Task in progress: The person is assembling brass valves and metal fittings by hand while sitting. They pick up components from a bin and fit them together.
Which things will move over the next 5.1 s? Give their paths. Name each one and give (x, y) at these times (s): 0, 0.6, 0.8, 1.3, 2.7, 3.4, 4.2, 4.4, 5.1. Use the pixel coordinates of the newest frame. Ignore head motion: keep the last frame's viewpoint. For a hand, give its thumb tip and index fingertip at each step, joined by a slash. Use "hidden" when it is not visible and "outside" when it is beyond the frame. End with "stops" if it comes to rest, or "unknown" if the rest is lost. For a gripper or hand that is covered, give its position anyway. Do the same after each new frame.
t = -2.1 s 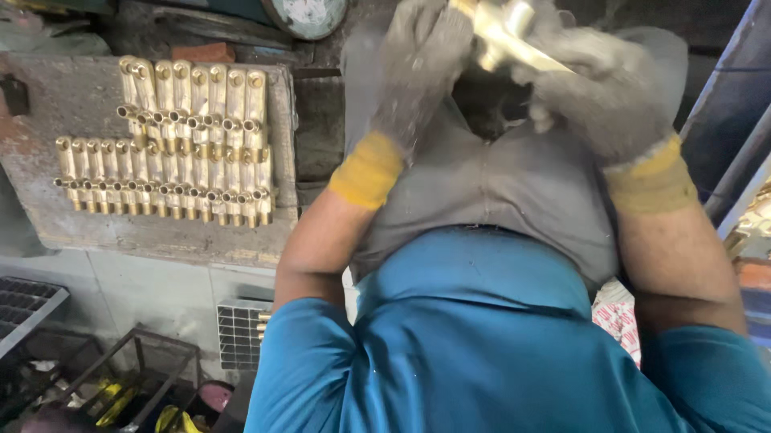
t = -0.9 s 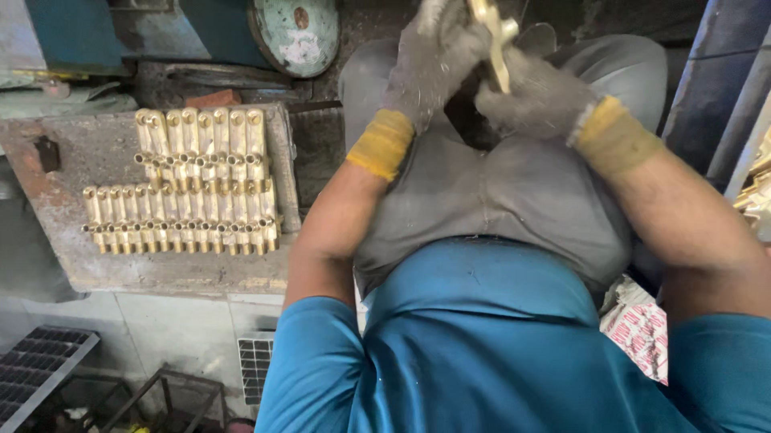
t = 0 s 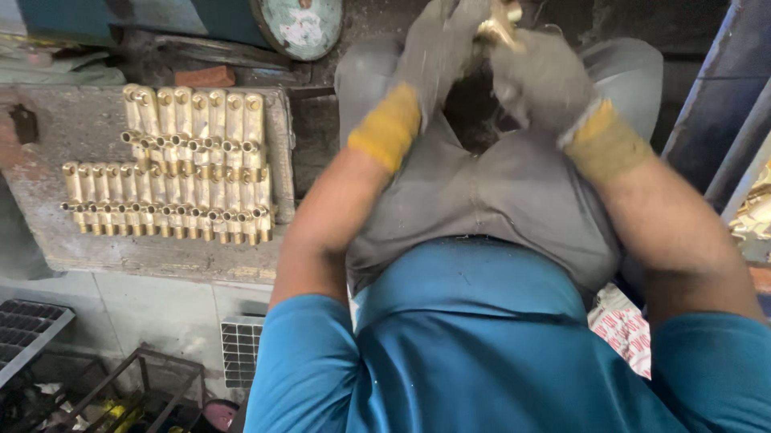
brass valve body: (500, 24) (497, 118) (524, 80) (523, 28) (510, 38) (505, 43) (552, 106) (560, 119) (507, 72)
left hand: (486, 15)/(493, 9) (501, 158)/(527, 136) (512, 123)/(522, 93) (531, 79)/(523, 63) (512, 90)/(506, 51) (530, 73)/(525, 49) (496, 99)/(508, 83) (486, 120)/(502, 100) (460, 73)/(470, 59)
right hand: (495, 62)/(501, 71) (541, 91)/(521, 56) (566, 51)/(553, 37) (556, 4)/(555, 10) (518, 42)/(535, 40) (510, 37)/(517, 45) (622, 126)/(636, 106) (636, 117)/(660, 96) (686, 95)/(731, 59)

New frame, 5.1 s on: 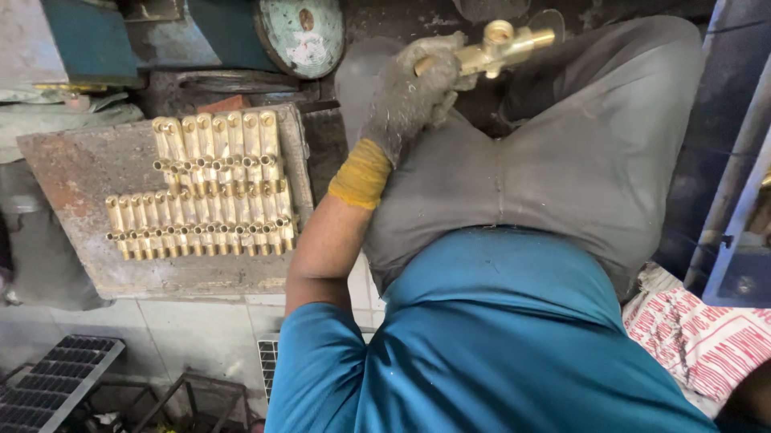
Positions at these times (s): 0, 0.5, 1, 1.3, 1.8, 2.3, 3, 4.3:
brass valve body: (496, 51) (491, 89) (513, 79) (480, 63) (524, 51) outside (486, 10) (479, 15)
small reddish polishing compound block: hidden (506, 30) (543, 8) hidden hidden hidden hidden hidden
left hand: (450, 59)/(459, 45) (480, 83)/(463, 82) (492, 69)/(480, 71) (451, 73)/(445, 65) (469, 38)/(484, 35) (448, 8)/outside outside/(459, 15) outside/(457, 15)
right hand: (693, 45)/(736, 0) (497, 35)/outside outside outside (691, 40)/(668, 28) outside (517, 4)/(508, 14) (511, 9)/(494, 20)

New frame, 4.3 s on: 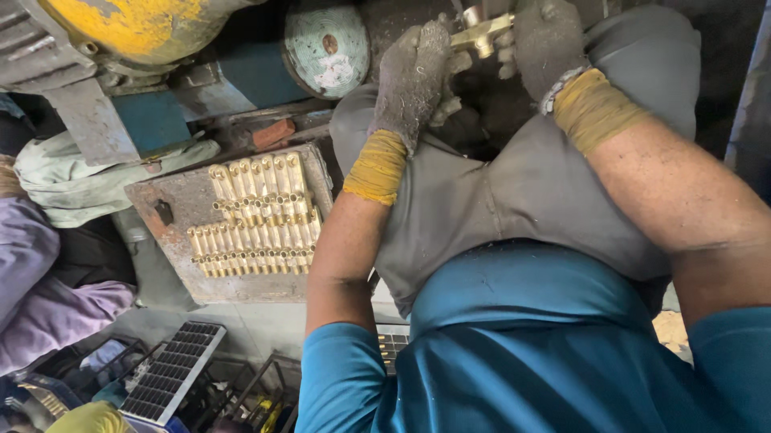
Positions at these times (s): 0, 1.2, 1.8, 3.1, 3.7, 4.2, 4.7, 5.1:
brass valve body: (479, 31) (473, 33) (497, 89) (514, 17) (505, 24) (507, 24) (506, 22) (515, 19)
left hand: (437, 28)/(447, 44) (429, 26)/(440, 31) (454, 135)/(462, 94) (463, 17)/(466, 3) (460, 13)/outside (461, 18)/outside (465, 12)/(471, 5) (480, 10)/(492, 11)
right hand: (523, 9)/(506, 24) (517, 2)/(499, 24) (521, 100)/(491, 81) unknown

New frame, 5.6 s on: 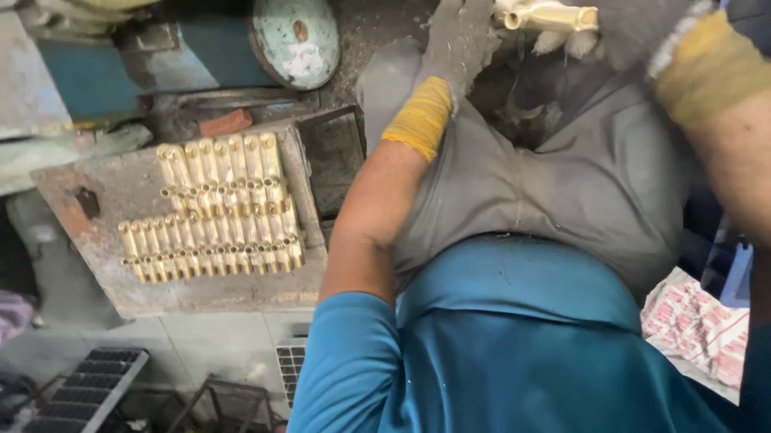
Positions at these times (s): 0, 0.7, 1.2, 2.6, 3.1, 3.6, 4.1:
brass valve body: (536, 16) (553, 126) (542, 31) (527, 5) (540, 121) (561, 122) (554, 117)
left hand: (501, 24)/(491, 12) (529, 73)/(566, 33) outside/(509, 14) outside/(492, 2) (505, 74)/(526, 44) (502, 93)/(516, 61) (525, 76)/(533, 33)

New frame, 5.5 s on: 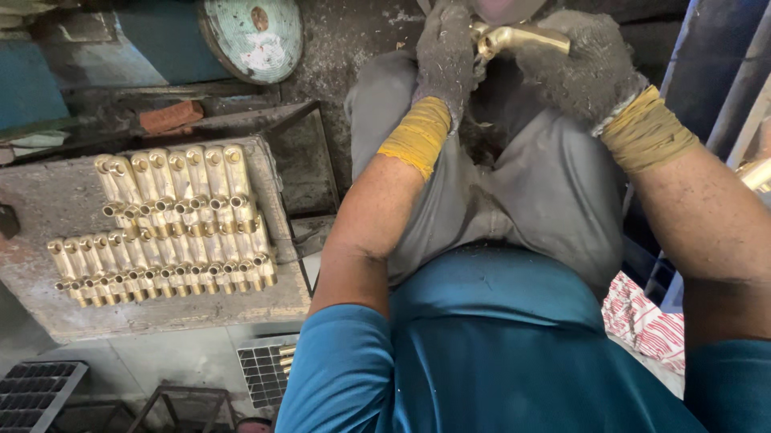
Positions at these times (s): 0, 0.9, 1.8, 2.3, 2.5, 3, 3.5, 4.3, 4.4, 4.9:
brass valve body: (508, 37) (530, 150) (469, 71) (459, 44) (461, 39) (465, 37) (507, 55) (505, 141) (511, 110) (507, 39)
left hand: (458, 5)/outside (504, 98)/(495, 25) (457, 108)/(443, 74) (447, 61)/(446, 62) (448, 55)/(445, 55) (461, 42)/(463, 49) (493, 64)/(492, 71) (486, 78)/(488, 48) (467, 44)/(481, 40) outside/(487, 11)
right hand: (521, 57)/(517, 48) (568, 152)/(515, 120) (475, 88)/(468, 73) (476, 57)/(449, 39) (476, 48)/(474, 41) (476, 43)/(482, 44) (551, 50)/(504, 53) (508, 203)/(510, 199) (539, 198)/(524, 126) (523, 68)/(527, 53)

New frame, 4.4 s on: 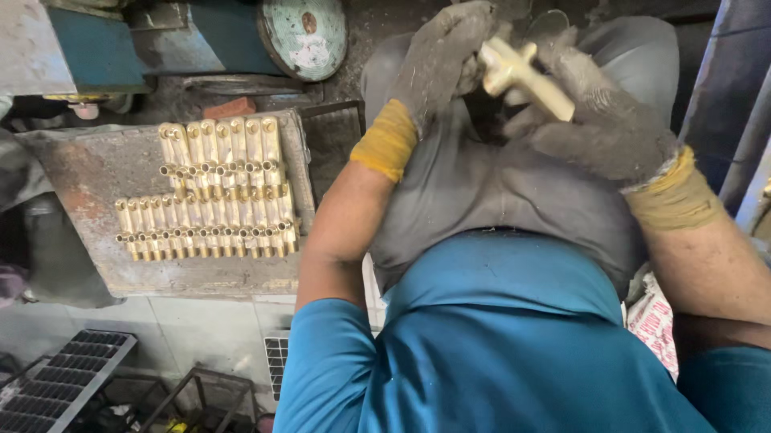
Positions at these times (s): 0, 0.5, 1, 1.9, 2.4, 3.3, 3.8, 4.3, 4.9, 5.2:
brass valve body: (516, 71) (518, 19) (523, 18) (515, 10) (467, 112) (351, 218) (298, 214) (296, 212) (283, 285) hidden
left hand: (479, 19)/(494, 19) outside/(505, 3) (495, 1)/outside (511, 11)/outside (412, 70)/(406, 31) (318, 233)/(333, 209) (300, 241)/(308, 241) (293, 240)/(303, 240) (309, 268)/(320, 262) (313, 208)/(313, 187)
right hand: (534, 140)/(519, 69) (529, 38)/(535, 27) (528, 34)/(528, 19) (516, 13)/(520, 34) (507, 151)/(511, 95) (389, 208)/(351, 179) (408, 192)/(377, 163) (432, 176)/(417, 143) (466, 189)/(456, 153) (666, 115)/(706, 91)

